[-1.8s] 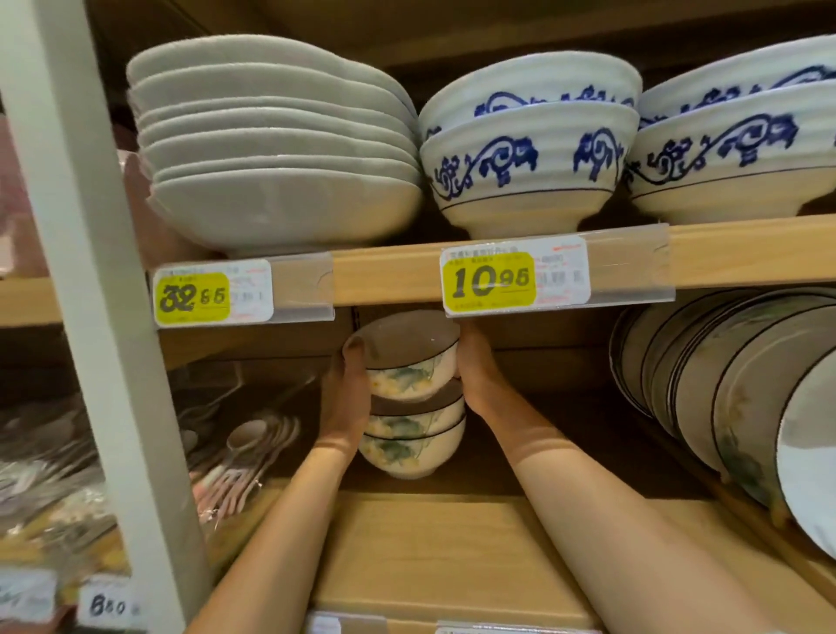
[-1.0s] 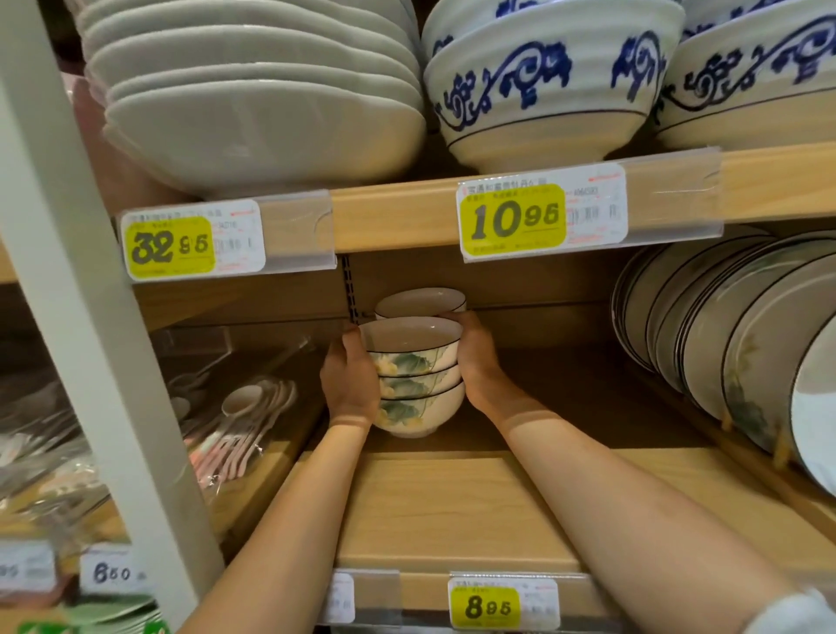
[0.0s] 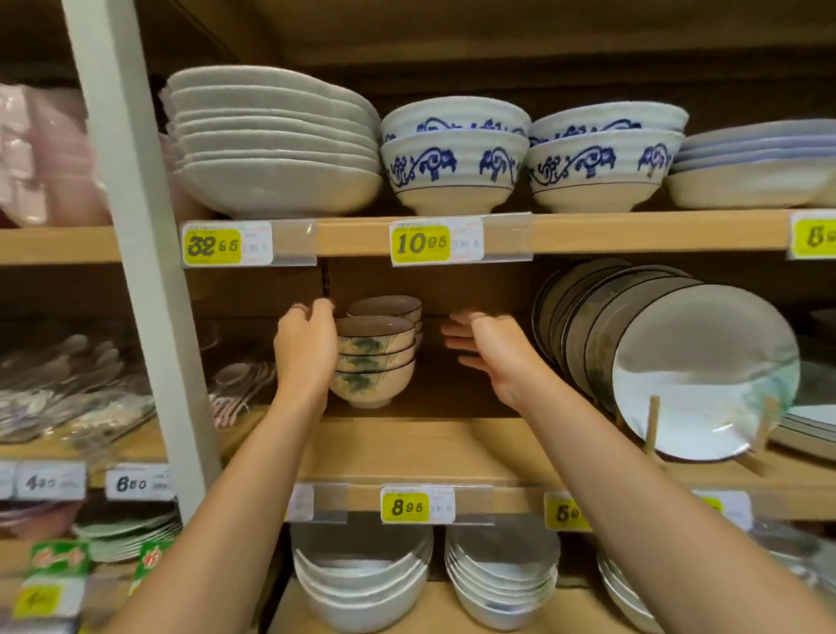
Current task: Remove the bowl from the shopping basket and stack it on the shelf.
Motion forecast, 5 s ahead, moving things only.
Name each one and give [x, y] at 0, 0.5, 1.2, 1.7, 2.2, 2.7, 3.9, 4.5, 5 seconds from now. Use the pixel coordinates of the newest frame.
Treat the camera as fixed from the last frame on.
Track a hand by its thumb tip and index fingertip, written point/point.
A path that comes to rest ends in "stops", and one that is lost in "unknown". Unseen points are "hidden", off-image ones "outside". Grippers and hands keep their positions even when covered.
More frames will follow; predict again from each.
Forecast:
white lotus-pattern bowl: [395, 502] [395, 502] [395, 502] [395, 502] outside outside outside outside [325, 616]
left hand: [319, 300]/[333, 308] [176, 558]/[227, 541] outside outside outside outside outside outside outside
right hand: [463, 317]/[449, 317] [430, 457]/[408, 458] outside outside outside outside outside outside outside

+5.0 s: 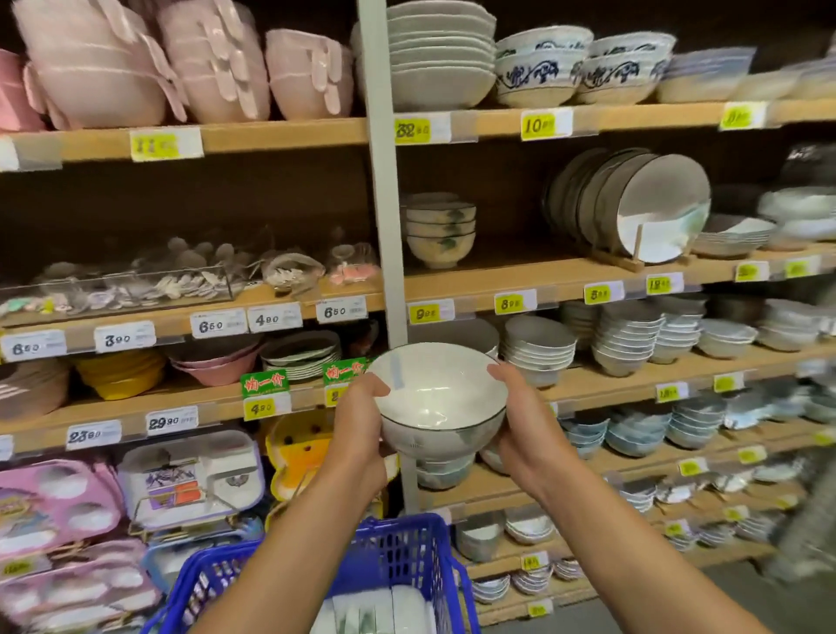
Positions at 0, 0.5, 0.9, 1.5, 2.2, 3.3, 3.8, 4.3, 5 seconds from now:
white lotus-pattern bowl: [438, 400] [619, 344] [604, 290] [526, 249] [523, 252] [509, 253] [463, 263] [454, 270] [458, 264]
left hand: [385, 391]/[396, 377] [578, 338]/[574, 324] [572, 282]/[560, 276] [497, 241]/[502, 232] [497, 236]/[505, 232] [476, 235]/[484, 235] [447, 230]/[430, 241] [431, 249]/[415, 250] [423, 240]/[432, 242]
right hand: [487, 367]/[470, 361] [670, 311]/[645, 302] [647, 264]/[632, 263] [555, 236]/[546, 226] [537, 229]/[545, 221] [533, 222]/[523, 226] [481, 236]/[472, 239] [479, 243]/[466, 244] [497, 225]/[483, 232]

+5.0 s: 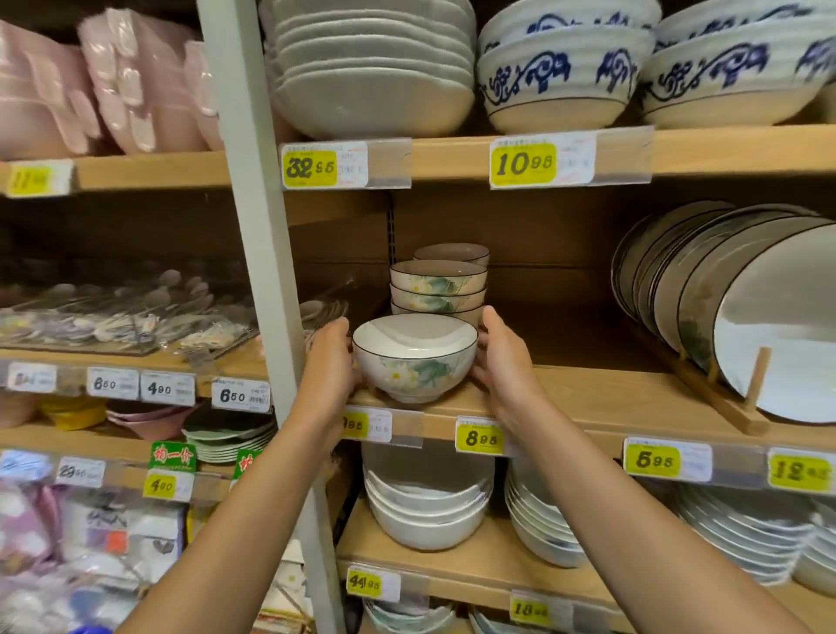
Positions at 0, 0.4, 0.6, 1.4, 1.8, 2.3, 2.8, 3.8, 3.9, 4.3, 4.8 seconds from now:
left hand: [343, 321]/[363, 324] [273, 464]/[317, 448] [154, 585]/[214, 562] outside outside outside outside outside/[14, 517] outside/[16, 525] outside/[129, 620] outside/[457, 606]
right hand: [482, 309]/[463, 316] [511, 410]/[499, 390] [443, 496]/[423, 479] outside outside outside outside [29, 591]/[54, 617] [35, 588]/[64, 578] outside outside

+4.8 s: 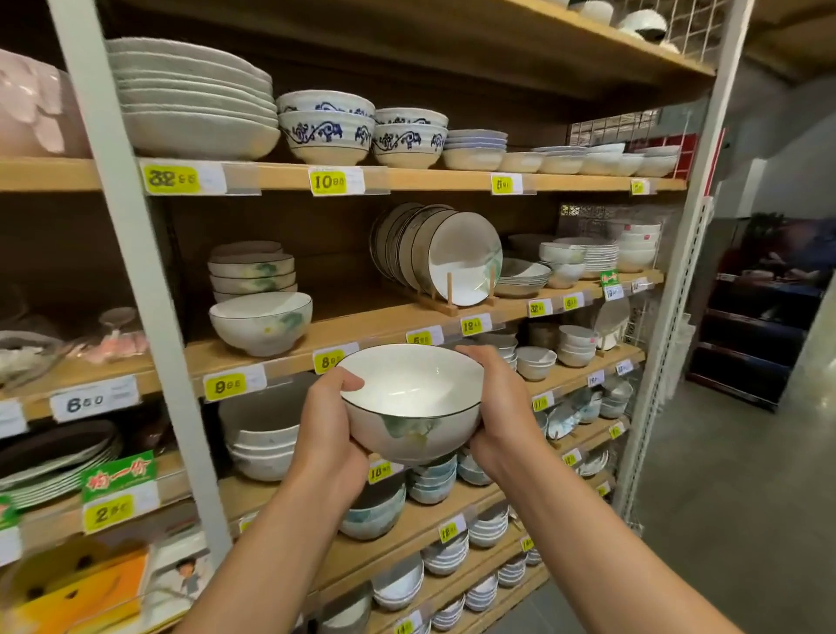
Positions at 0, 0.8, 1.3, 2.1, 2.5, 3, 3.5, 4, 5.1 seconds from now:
white lotus-pattern bowl: [411, 401] [382, 289] [374, 298] [364, 301] [364, 301] [372, 296] [302, 254] [263, 295] [265, 295]
left hand: [365, 385]/[376, 362] [357, 277]/[341, 275] [346, 296]/[353, 287] [341, 295]/[333, 295] [337, 295]/[335, 292] [348, 282]/[350, 284] [264, 221]/[264, 239] [202, 277]/[221, 287] [256, 298]/[243, 283]
right hand: [457, 356]/[442, 367] [412, 278]/[401, 264] [391, 288]/[383, 276] [382, 284]/[372, 275] [386, 278]/[378, 274] [390, 271]/[378, 277] [326, 230]/[309, 234] [299, 255]/[279, 276] [350, 281]/[344, 272]

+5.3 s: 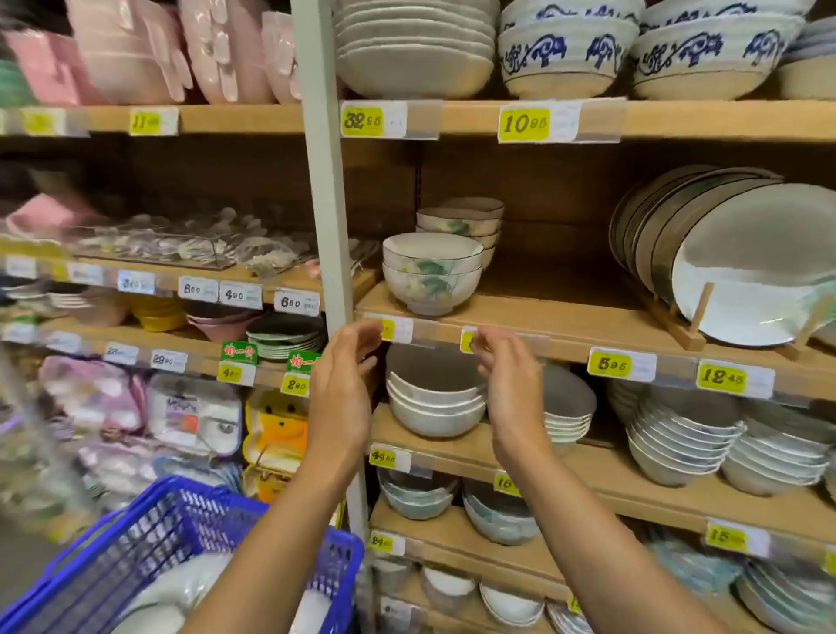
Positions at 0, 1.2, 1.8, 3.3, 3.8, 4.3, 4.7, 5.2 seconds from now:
small white lotus-pattern bowl: [150, 621] [150, 621] outside [153, 520] [232, 464] [478, 508] [589, 398] [574, 309]
left hand: [346, 329]/[384, 321] [29, 609]/outside outside [126, 495]/[164, 481] [194, 431]/[209, 421] [406, 415]/[446, 419] [520, 319]/[556, 302] [533, 277]/[548, 258]
right hand: [490, 333]/[473, 325] outside outside [164, 524]/[157, 569] [279, 430]/[260, 419] [603, 475]/[535, 446] [680, 375]/[635, 352] [621, 288]/[611, 272]

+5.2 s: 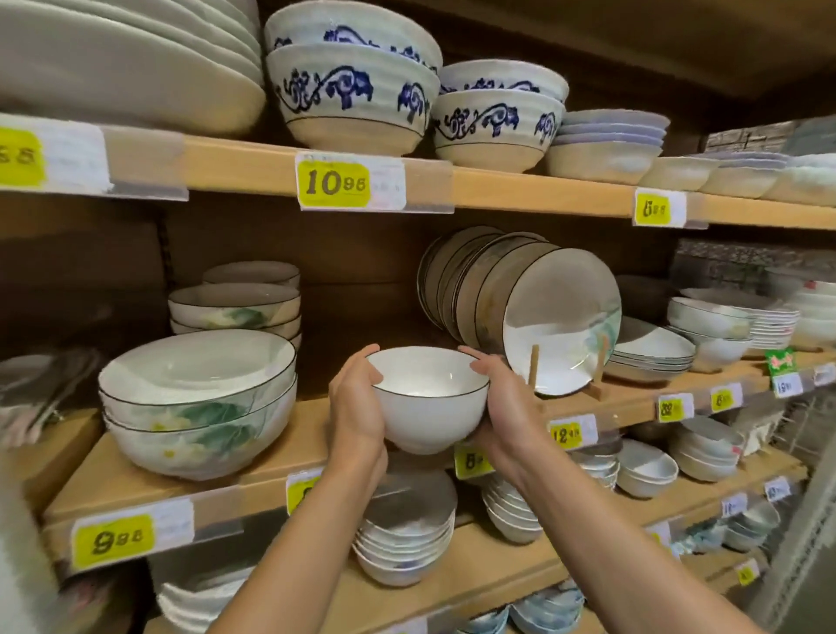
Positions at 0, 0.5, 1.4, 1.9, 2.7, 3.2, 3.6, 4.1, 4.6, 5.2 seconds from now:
small white lotus-pattern bowl: [427, 397] [402, 378] [395, 369] [390, 346] [360, 310] [361, 306] [360, 307] [377, 310] [377, 310] hidden
left hand: [379, 375]/[387, 343] [358, 362]/[356, 356] [354, 353]/[361, 349] [346, 336]/[357, 331] [339, 307]/[335, 307] [339, 305]/[343, 303] [334, 307]/[322, 309] [374, 339]/[371, 342] outside unknown
right hand: [472, 365]/[455, 346] [431, 346]/[414, 340] [426, 346]/[417, 345] [426, 328]/[416, 335] [392, 299]/[384, 302] [388, 296]/[389, 297] [393, 295]/[392, 298] [424, 330]/[404, 346] [464, 533]/[434, 552] outside

